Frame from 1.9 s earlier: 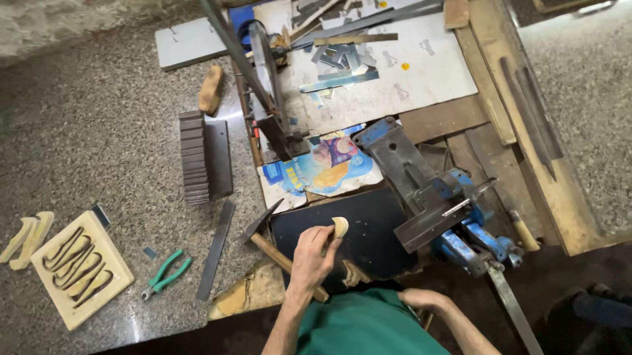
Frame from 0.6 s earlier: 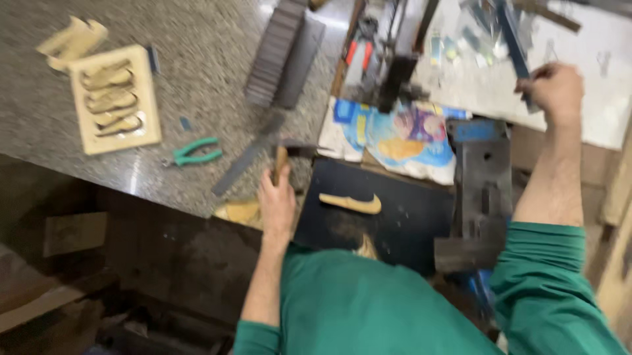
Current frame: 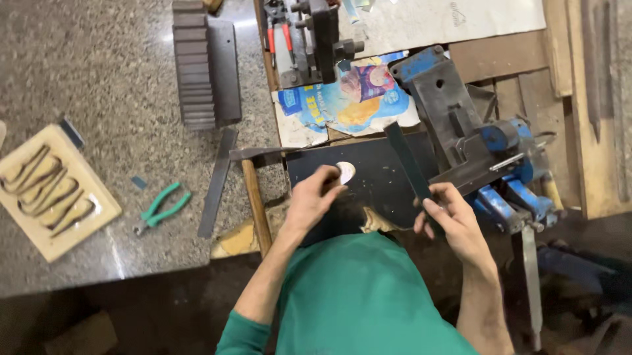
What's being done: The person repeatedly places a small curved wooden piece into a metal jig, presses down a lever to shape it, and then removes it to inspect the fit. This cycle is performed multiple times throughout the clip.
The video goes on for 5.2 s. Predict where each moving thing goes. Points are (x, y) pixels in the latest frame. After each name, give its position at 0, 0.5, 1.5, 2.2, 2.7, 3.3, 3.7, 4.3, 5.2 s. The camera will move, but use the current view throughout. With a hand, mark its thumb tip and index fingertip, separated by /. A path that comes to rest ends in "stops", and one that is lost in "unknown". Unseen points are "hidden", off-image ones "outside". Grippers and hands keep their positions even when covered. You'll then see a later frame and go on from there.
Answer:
curved wooden template piece: (332, 181) (314, 192) (331, 178) (351, 186) (346, 185) (342, 188) (346, 183) stops
dark blue steel strip: (413, 176) (346, 204) (315, 209) (431, 198) (446, 196) (427, 199) (353, 197) (306, 198) (373, 168)
left hand: (343, 188)/(337, 176) (307, 199)/(315, 182) (324, 179)/(324, 163) (353, 188)/(353, 178) (351, 187)/(353, 181) (339, 187)/(337, 173) (340, 202)/(339, 185) (331, 197)/(330, 182) (364, 213)/(362, 197)
right hand: (426, 205)/(423, 193) (405, 218)/(395, 192) (346, 211)/(352, 186) (419, 211)/(427, 199) (421, 210)/(425, 200) (402, 218)/(409, 201) (345, 224)/(346, 207) (351, 198)/(350, 191) (391, 208)/(393, 195)

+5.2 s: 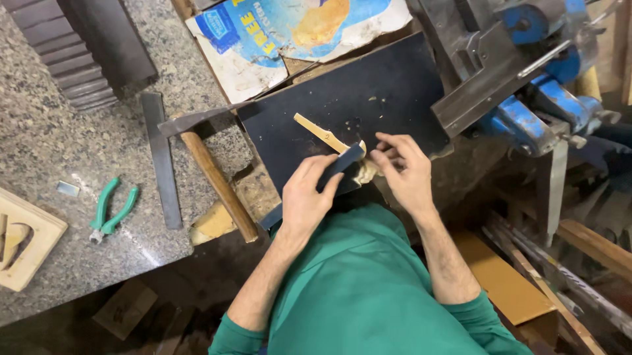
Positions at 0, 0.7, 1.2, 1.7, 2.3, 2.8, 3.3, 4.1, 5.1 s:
dark blue steel strip: (314, 185) (311, 189) (311, 185) (311, 187) (407, 87) (437, 11) (438, 17) (439, 19) (435, 7)
long steel bender lever: (556, 192) (556, 192) (556, 192) (556, 192) (556, 192) (538, 197) (518, 195) (513, 188) (518, 182)
left hand: (340, 176)/(334, 157) (337, 175)/(327, 157) (335, 175)/(327, 154) (336, 175)/(338, 149) (433, 85)/(455, 46) outside (460, 0)/outside (462, 12)/outside (456, 2)/outside
right hand: (374, 158)/(375, 140) (356, 153)/(351, 141) (356, 149)/(350, 142) (352, 149)/(346, 144) (560, 196)/(610, 172) (533, 224)/(543, 224) (534, 228)/(541, 229) (539, 228)/(551, 229) (537, 226)/(547, 224)

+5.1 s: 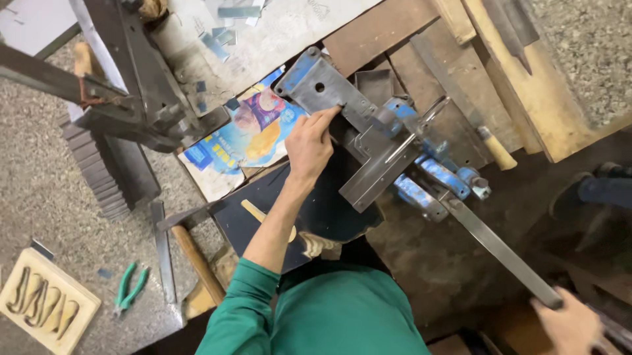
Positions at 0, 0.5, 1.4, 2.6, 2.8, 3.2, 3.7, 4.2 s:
curved wooden template piece: (265, 219) (265, 219) (265, 219) (265, 219) (265, 219) (265, 219) (265, 219) (264, 250)
dark blue steel strip: (304, 140) (304, 134) (305, 133) (292, 135) (283, 113) (286, 106) (250, 178) (179, 275)
long steel bender lever: (502, 251) (507, 251) (506, 255) (500, 261) (497, 255) (504, 265) (482, 275) (482, 275)
left hand: (322, 133)/(333, 115) (323, 128)/(335, 110) (323, 128)/(332, 114) (319, 130)/(332, 115) (308, 131)/(327, 116) (304, 123)/(329, 118) (269, 173)/(289, 160) (195, 270)/(200, 258)
right hand: (537, 302)/(552, 300) (532, 298)/(544, 290) (525, 300)/(536, 291) (516, 303)/(525, 290) (512, 307)/(523, 293) (508, 305)/(515, 292) (411, 276)/(421, 265) (265, 256)/(251, 245)

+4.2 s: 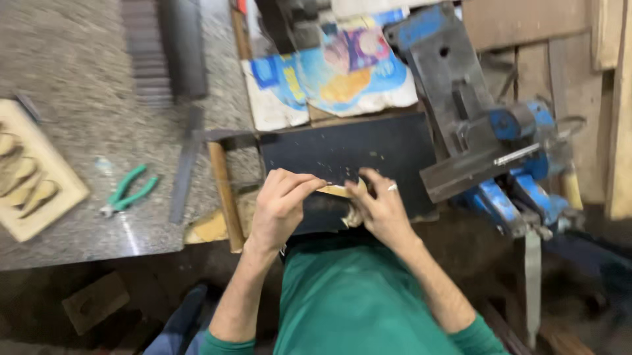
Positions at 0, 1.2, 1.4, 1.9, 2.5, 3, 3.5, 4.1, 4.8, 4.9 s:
curved wooden template piece: (337, 190) (342, 185) (344, 187) (348, 205) stops
dark blue steel strip: (286, 185) (309, 180) (309, 183) (327, 173) (426, 111) (435, 109) (448, 104) (446, 93) (439, 83) (462, 73)
long steel bender lever: (533, 286) (533, 286) (533, 286) (533, 286) (501, 291) (504, 308) (516, 299) (507, 286) (512, 292) (524, 289)
left hand: (302, 187)/(320, 177) (327, 187)/(344, 179) (330, 190)/(350, 179) (341, 188)/(365, 176) (442, 107)/(471, 97) (442, 111)/(469, 103) (469, 99)/(490, 93) (454, 101)/(487, 92) (452, 98)/(482, 95) (458, 97)/(490, 93)
right hand: (351, 198)/(347, 182) (357, 193)/(365, 172) (358, 194)/(366, 173) (380, 222)/(393, 196) (531, 346)/(540, 349) outside outside (536, 343)/(541, 344) (536, 342)/(555, 332) (540, 341)/(553, 337)

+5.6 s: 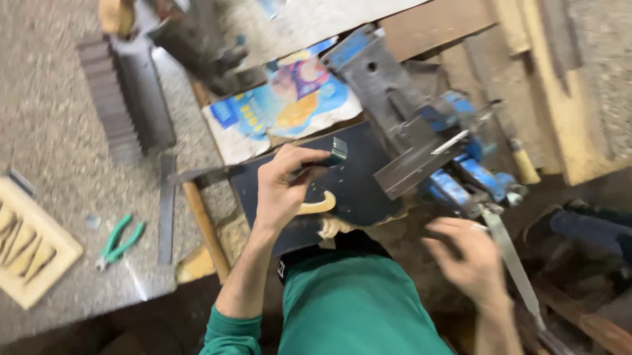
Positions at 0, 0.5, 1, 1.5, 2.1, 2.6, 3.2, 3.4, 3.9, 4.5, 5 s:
curved wooden template piece: (310, 208) (289, 213) (297, 212) stops
dark blue steel strip: (301, 168) (254, 215) (255, 213) (260, 214) (261, 214) (259, 216) (261, 213) (302, 208) (411, 211) (406, 81) (401, 73)
long steel bender lever: (513, 268) (513, 268) (513, 268) (513, 268) (513, 268) (513, 268) (513, 268) (513, 268) (513, 268) (492, 260) (501, 280)
left hand: (323, 171)/(325, 153) (269, 223)/(279, 209) (280, 213)/(288, 202) (280, 215)/(294, 200) (279, 215)/(296, 199) (280, 215)/(297, 200) (291, 208)/(297, 196) (317, 214)/(321, 201) (394, 207)/(404, 189) (380, 106)/(391, 98) (383, 93)/(388, 89)
right hand: (429, 242)/(437, 227) (300, 221)/(302, 193) (307, 211)/(306, 194) (306, 210)/(307, 194) (307, 209)/(308, 193) (307, 211)/(307, 194) (318, 218)/(321, 197) (366, 231)/(376, 208) (427, 212)/(423, 202) (500, 289)/(510, 297) (540, 331)/(562, 330)

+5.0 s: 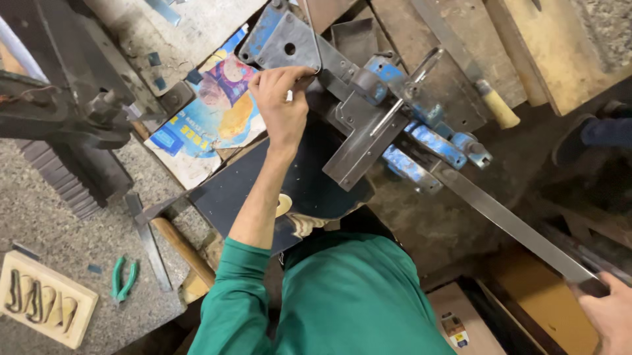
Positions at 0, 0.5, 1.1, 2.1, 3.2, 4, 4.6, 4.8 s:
dark blue steel strip: (317, 49) (317, 55) (322, 60) (313, 44) (233, 281) (222, 240) (226, 233) (228, 234)
long steel bender lever: (518, 229) (507, 225) (503, 225) (515, 210) (446, 250) stops
left hand: (305, 79)/(307, 74) (302, 81)/(309, 73) (292, 78)/(305, 67) (308, 75)/(314, 65) (224, 289)/(216, 278) (246, 236)/(248, 222) (245, 232)/(256, 218) (246, 234)/(258, 219)
right hand: (567, 280)/(594, 274) (535, 262)/(561, 260) (526, 267)/(547, 262) (538, 255)/(552, 258) (254, 283)/(253, 276) (272, 226)/(266, 208) stops

